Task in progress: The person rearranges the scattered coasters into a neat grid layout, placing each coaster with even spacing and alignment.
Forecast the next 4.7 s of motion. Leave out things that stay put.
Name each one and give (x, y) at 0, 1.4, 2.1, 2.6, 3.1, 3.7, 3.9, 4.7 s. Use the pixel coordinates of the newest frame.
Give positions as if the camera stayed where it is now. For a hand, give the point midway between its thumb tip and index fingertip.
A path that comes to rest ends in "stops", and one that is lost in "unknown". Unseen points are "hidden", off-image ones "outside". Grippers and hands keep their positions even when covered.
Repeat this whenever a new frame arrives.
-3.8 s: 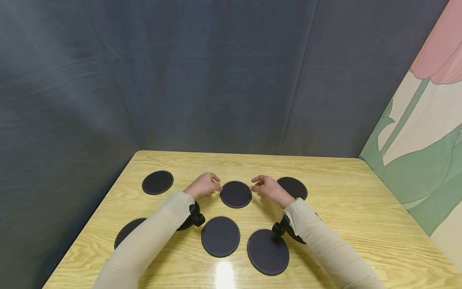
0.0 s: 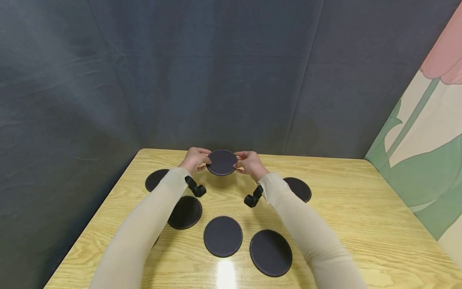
round black coaster: (222, 162) (213, 170) (214, 173) stops
left hand: (216, 157) (208, 167) (210, 169) stops
right hand: (238, 160) (230, 169) (230, 171) stops

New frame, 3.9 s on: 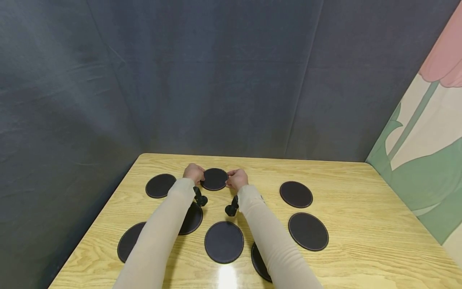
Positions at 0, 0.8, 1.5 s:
left hand: (210, 175) (210, 175) (216, 167)
right hand: (231, 179) (232, 178) (237, 168)

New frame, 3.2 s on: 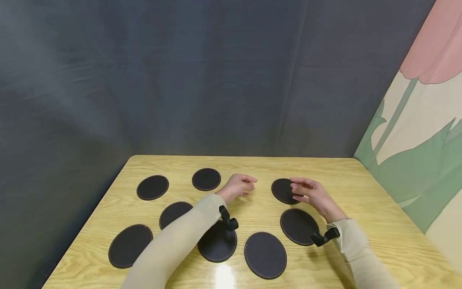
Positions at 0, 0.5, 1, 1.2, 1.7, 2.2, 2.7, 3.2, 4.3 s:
round black coaster: (287, 191) (287, 191) (287, 191) (287, 191) (288, 192) (288, 191) (285, 188) (279, 185) (247, 165)
left hand: (261, 184) (273, 184) (277, 187) (277, 188) (283, 188) (283, 186) (278, 182) (273, 179) (240, 160)
right hand: (297, 184) (307, 183) (309, 186) (306, 186) (305, 187) (303, 185) (302, 185) (297, 182) (264, 162)

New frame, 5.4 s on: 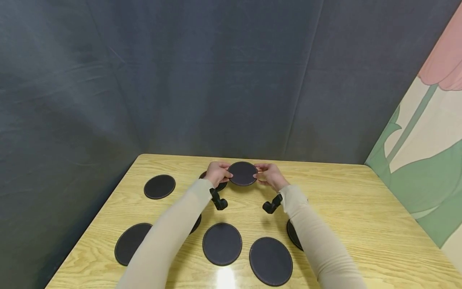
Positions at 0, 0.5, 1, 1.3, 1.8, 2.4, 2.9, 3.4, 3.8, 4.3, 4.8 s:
round black coaster: (243, 173) (242, 178) (242, 180) stops
left hand: (237, 169) (237, 174) (237, 177) (237, 178) (237, 178) (237, 179) (237, 179) (237, 179) (238, 179) (237, 177) (236, 171)
right hand: (259, 170) (258, 175) (258, 177) (258, 178) (257, 178) (257, 179) (257, 180) (258, 180) (258, 181) (258, 180) (261, 171)

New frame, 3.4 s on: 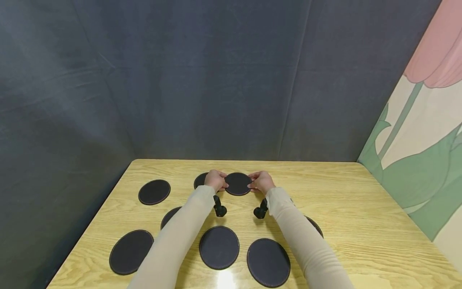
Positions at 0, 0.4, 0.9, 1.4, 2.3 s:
left hand: (233, 181) (234, 181) (233, 179) (231, 173) (221, 176)
right hand: (253, 181) (254, 182) (254, 181) (257, 172) (250, 181)

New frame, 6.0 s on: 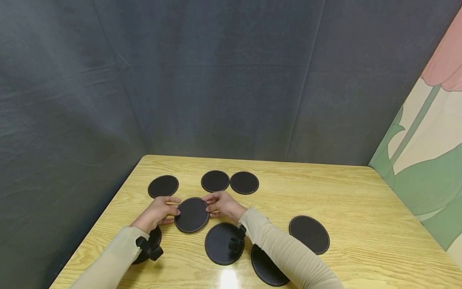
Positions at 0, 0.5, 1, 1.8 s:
round black coaster: (192, 215) (197, 208) (205, 201) (220, 192)
left hand: (186, 207) (189, 202) (197, 193) (212, 183)
right hand: (209, 205) (215, 199) (225, 191) (240, 184)

